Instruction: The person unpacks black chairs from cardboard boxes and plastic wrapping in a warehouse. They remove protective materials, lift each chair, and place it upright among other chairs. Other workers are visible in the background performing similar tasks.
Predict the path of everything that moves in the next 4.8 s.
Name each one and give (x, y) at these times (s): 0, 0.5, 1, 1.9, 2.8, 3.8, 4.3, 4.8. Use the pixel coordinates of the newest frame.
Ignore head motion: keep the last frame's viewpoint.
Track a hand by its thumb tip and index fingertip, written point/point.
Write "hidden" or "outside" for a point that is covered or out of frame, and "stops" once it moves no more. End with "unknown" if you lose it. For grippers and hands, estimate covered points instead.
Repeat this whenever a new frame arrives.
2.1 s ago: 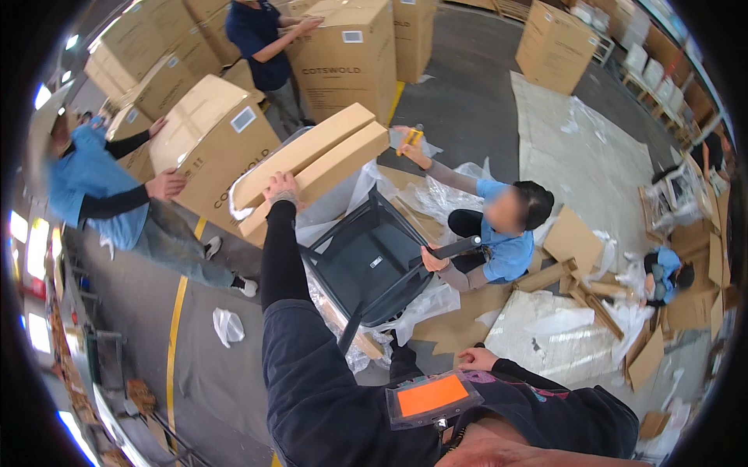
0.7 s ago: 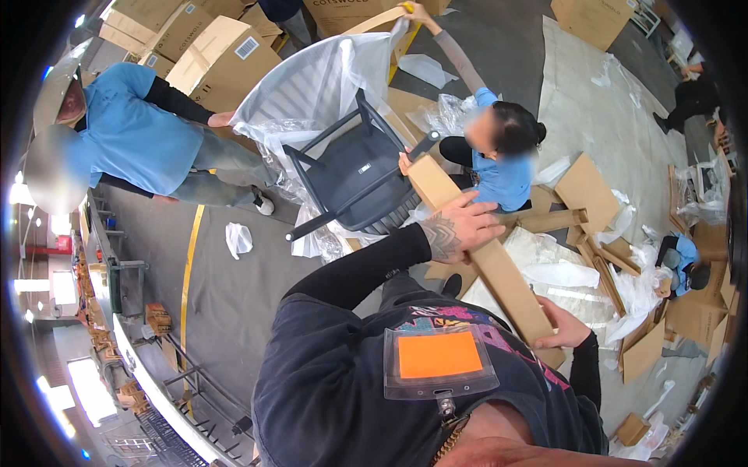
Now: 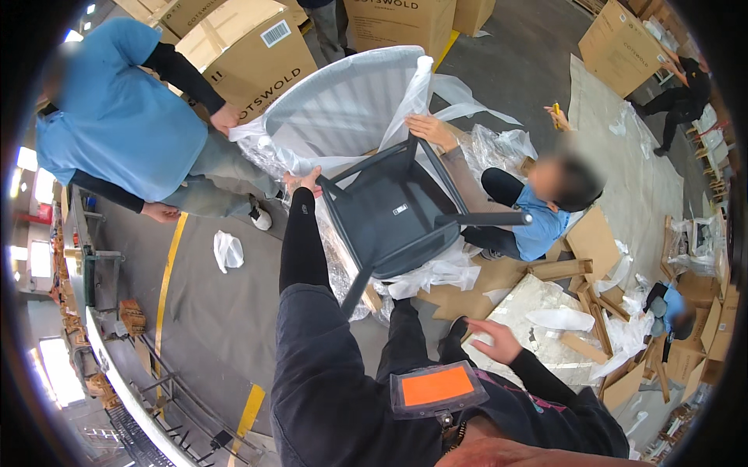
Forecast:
black spindle-back chair: (388, 210) (386, 205) (391, 212) (384, 212) (393, 222) (473, 392) outside outside
white foam leg wrap: (267, 152) (252, 144) (255, 203) (240, 239) (240, 239) hidden hidden hidden
left hand: (316, 166)/(294, 172) (282, 147)/(273, 153) (259, 224)/(251, 224) (328, 216)/(331, 231) (306, 238)/(330, 256) unknown
right hand: (475, 346)/(474, 323) (395, 275)/(382, 254) (396, 275)/(382, 254) (460, 171)/(458, 162) (469, 182)/(470, 184) unknown

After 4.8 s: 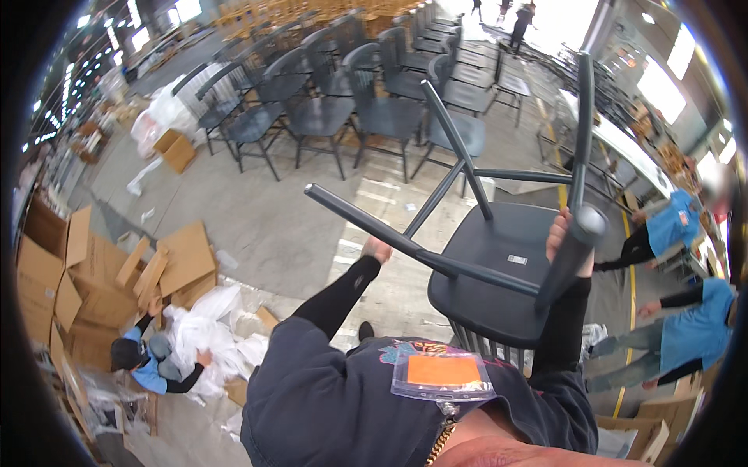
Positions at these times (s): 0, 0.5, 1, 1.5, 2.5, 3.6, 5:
black spindle-back chair: (505, 269) (376, 182) (330, 184) (289, 200) (257, 169) (315, 141) (452, 196)
left hand: (400, 250)/(394, 252) (379, 222)/(365, 208) (312, 170)/(308, 171) (261, 175)/(257, 171) (194, 150)/(202, 166) (261, 115)/(264, 126) (422, 166)/(425, 180)
right hand: (567, 228)/(565, 226) (372, 124)/(376, 129) (310, 112)/(305, 119) (418, 185)/(425, 186) (361, 131)/(371, 140) (408, 104)/(416, 107) (474, 127)/(481, 128)

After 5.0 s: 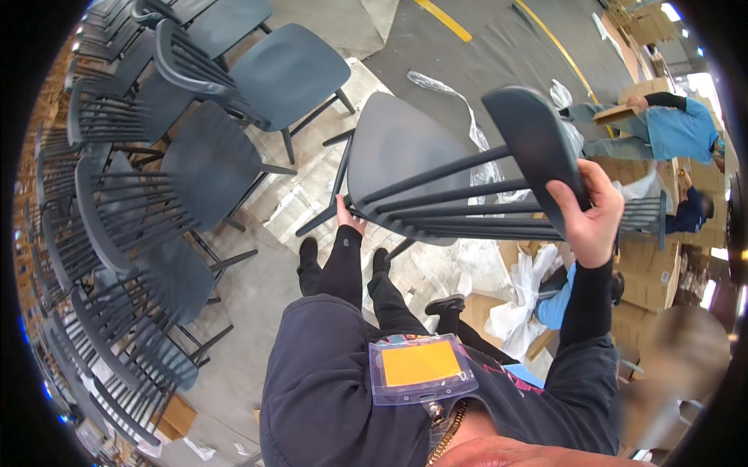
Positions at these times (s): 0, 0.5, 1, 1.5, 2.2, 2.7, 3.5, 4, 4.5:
black spindle-back chair: (415, 169) (393, 159) (373, 165) (368, 161) (377, 162) stops
left hand: (335, 188)/(352, 189) (329, 153)/(351, 158) (296, 150)/(322, 160) (311, 160)/(326, 185) (400, 322)/(400, 308) (446, 304)/(438, 290) (490, 234)/(487, 237) (470, 256)/(469, 260) (572, 133)/(556, 134)
right hand: (553, 181)/(564, 166) (339, 179)/(356, 161) (303, 225)/(314, 180) (307, 230)/(308, 204) (384, 432)/(381, 432) (450, 353)/(453, 348) (516, 318)/(514, 316) (562, 211)/(559, 204) (601, 162)/(593, 160)

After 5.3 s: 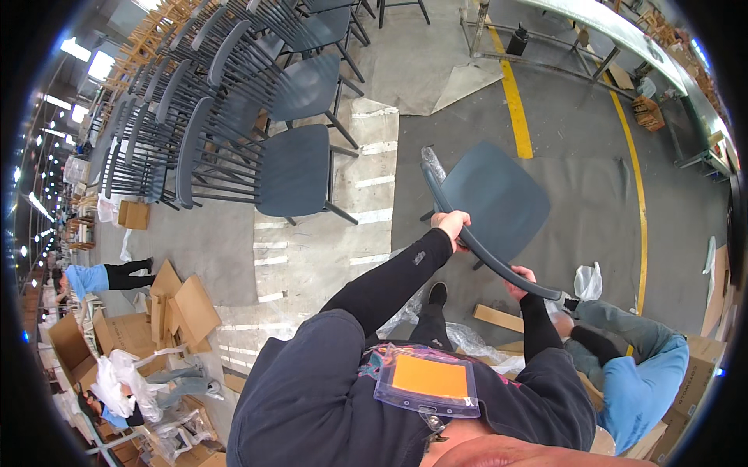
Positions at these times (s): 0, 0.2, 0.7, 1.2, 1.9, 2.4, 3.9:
black spindle-back chair: (485, 210) (473, 208) (407, 187) (459, 112) outside outside outside
left hand: (469, 216)/(463, 219) (448, 211)/(444, 213) (367, 174)/(369, 181) (421, 92)/(423, 101) outside outside outside
right hand: (516, 262)/(500, 266) (508, 268)/(503, 270) (489, 265)/(473, 261) (519, 187)/(501, 186) (444, 20)/(439, 21) outside (494, 27)/(497, 34)

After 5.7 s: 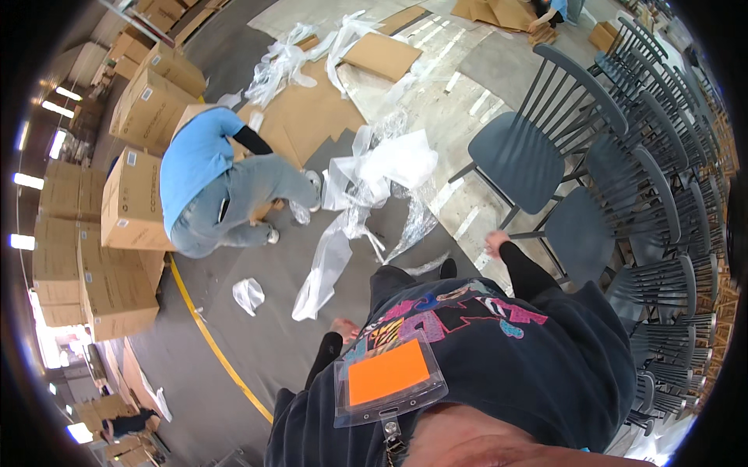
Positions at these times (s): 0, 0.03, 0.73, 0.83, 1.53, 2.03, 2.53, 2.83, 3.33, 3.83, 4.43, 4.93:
left hand: (355, 322)/(358, 322) (353, 321)/(356, 321) (295, 222)/(293, 225) (294, 207)/(291, 210) (350, 118)/(349, 129) (381, 79)/(375, 86) (390, 3)/(386, 7) outside outside outside outside outside
right hand: (484, 250)/(484, 254) (469, 234)/(467, 238) (444, 202)/(445, 207) (441, 204)/(443, 210) (448, 114)/(448, 119) (449, 23)/(446, 25) (501, 52)/(502, 58) (483, 27)/(485, 32) outside outside outside outside

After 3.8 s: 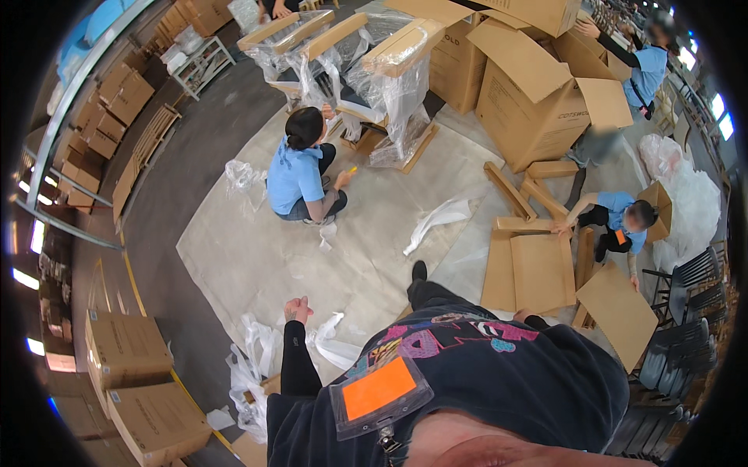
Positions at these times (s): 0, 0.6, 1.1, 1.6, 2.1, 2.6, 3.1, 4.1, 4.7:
long cardboard packing strip: (392, 43) (392, 43) (392, 43) (392, 43) (393, 25) outside (383, 21) (497, 163) (497, 163)
cardboard strip with clear plastic film: (413, 49) (413, 49) (413, 49) (426, 48) (415, 25) outside (428, 30) (566, 189) (490, 145)
left hand: (308, 295)/(310, 307) (320, 278)/(319, 284) (331, 159)/(326, 165) (369, 89)/(356, 80) (405, 35)/(403, 39) outside (365, 83)/(361, 54) (437, 177)/(443, 168) (394, 75)/(383, 64)
right hand: (508, 320)/(508, 322) (433, 143)/(431, 141) (424, 94)/(428, 106) (432, 55)/(428, 65) (444, 31)/(434, 37) outside (413, 101)/(418, 83) (516, 236)/(536, 251) (406, 140)/(410, 139)

